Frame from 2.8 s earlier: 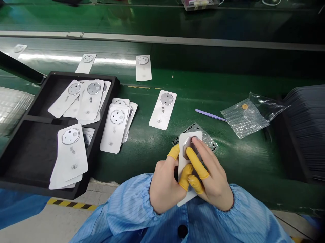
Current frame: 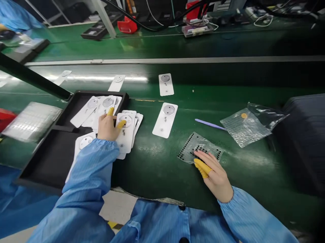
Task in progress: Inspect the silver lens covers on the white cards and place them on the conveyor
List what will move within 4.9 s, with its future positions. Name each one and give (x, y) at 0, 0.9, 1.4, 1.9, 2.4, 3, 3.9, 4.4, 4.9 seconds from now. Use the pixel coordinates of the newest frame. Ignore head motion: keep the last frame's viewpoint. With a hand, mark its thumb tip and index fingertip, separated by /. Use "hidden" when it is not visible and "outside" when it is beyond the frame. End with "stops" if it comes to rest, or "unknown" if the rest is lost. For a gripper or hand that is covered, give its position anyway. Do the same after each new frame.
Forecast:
white card with silver lens cover: (166, 84) (166, 84) (166, 84) (176, 89) (187, 93) (214, 173) (203, 165) (200, 162) (156, 161)
clear sheet of black dot stickers: (200, 152) (196, 151) (193, 152) (190, 157) (188, 152) (188, 152) (188, 152) (188, 152) (195, 152)
left hand: (127, 122)/(120, 116) (192, 162)/(174, 146) (190, 168)/(181, 152) unknown
right hand: (203, 168)/(194, 162) (195, 165)/(190, 161) (195, 159)/(192, 155) (196, 161)/(193, 159) (216, 157)/(215, 153) (212, 172)/(220, 165) (209, 187)/(209, 164) (202, 169)/(211, 150) (201, 169)/(194, 161)

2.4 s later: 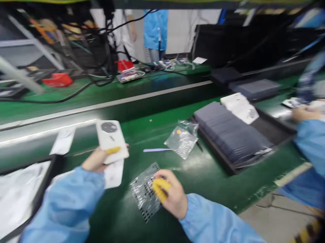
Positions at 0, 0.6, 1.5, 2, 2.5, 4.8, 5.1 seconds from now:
white card with silver lens cover: (112, 140) (123, 224) (106, 225) (106, 220) (87, 235) (102, 230) (94, 233)
clear sheet of black dot stickers: (148, 191) (148, 191) (148, 191) (148, 191) (151, 184) (131, 187) (131, 187)
left hand: (123, 143)/(126, 145) (157, 234)/(153, 205) (151, 236)/(146, 203) (145, 233)/(144, 197) (103, 208)/(99, 194) (140, 222)/(146, 217) (138, 223)/(143, 218)
right hand: (157, 186)/(154, 183) (154, 207)/(151, 198) (145, 231)/(134, 208) (150, 207)/(147, 184) (160, 200)/(149, 197) unknown

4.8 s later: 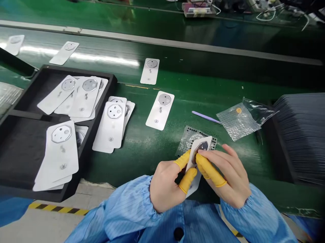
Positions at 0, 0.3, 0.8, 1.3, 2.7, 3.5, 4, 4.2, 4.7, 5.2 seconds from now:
white card with silver lens cover: (198, 164) (195, 165) (195, 161) (196, 169) (112, 123) stops
white card with silver lens cover: (150, 71) (150, 71) (150, 71) (150, 71) (150, 71) (150, 71) (150, 71) (188, 68) (201, 104) (223, 163)
clear sheet of black dot stickers: (196, 140) (196, 140) (196, 140) (196, 140) (196, 145) (189, 147) (192, 146) stops
left hand: (194, 171)/(196, 169) (193, 171)/(196, 168) (193, 170)/(194, 177) (193, 161)/(195, 150) (152, 136)/(149, 133) (183, 159)/(186, 154) (177, 87)/(168, 73) (188, 71)/(179, 66) (195, 115)/(189, 105) (209, 183)/(201, 161)

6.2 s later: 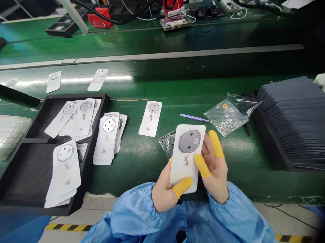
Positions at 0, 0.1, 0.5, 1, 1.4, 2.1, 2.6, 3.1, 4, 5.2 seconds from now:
white card with silver lens cover: (187, 159) (182, 160) (139, 164) (170, 175) (174, 173) (175, 176) (158, 164) (176, 163) (174, 155) (108, 136)
clear sheet of black dot stickers: (169, 144) (169, 144) (177, 147) (190, 150) (186, 146) (188, 146) (184, 143) (184, 143) (184, 143) (191, 144)
left hand: (191, 178)/(187, 153) (186, 171)/(185, 155) (141, 154)/(138, 161) (173, 157)/(175, 158) (178, 160)/(180, 155) (176, 164)/(181, 159) (160, 163)/(154, 145) (177, 174)/(179, 172) (172, 175)/(177, 174) (107, 123)/(97, 117)
right hand: (196, 157)/(207, 135) (190, 157)/(197, 136) (180, 160)/(175, 151) (202, 166)/(191, 160) (182, 162)/(175, 157) (180, 156)/(176, 154) (184, 157)/(178, 151) (188, 173)/(177, 165) (181, 178)/(175, 161) (186, 160)/(181, 156)

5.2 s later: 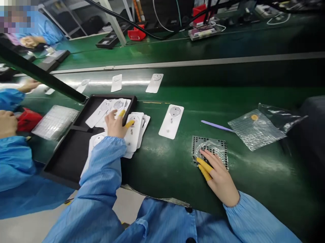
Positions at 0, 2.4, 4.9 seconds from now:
white card with silver lens cover: (155, 83) hidden (201, 166)
clear sheet of black dot stickers: (210, 153) (219, 151) (219, 151)
right hand: (204, 168)/(198, 163) (195, 176)/(187, 167) (210, 192)/(209, 164)

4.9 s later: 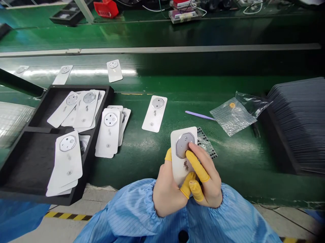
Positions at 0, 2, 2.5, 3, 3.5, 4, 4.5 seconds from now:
white card with silver lens cover: (184, 159) hidden hidden (176, 167) (170, 167) (182, 165) (183, 164)
clear sheet of black dot stickers: (203, 144) (203, 144) (203, 144) (193, 141) (187, 139) stops
right hand: (194, 182)/(192, 155) (179, 157)/(176, 156) unknown

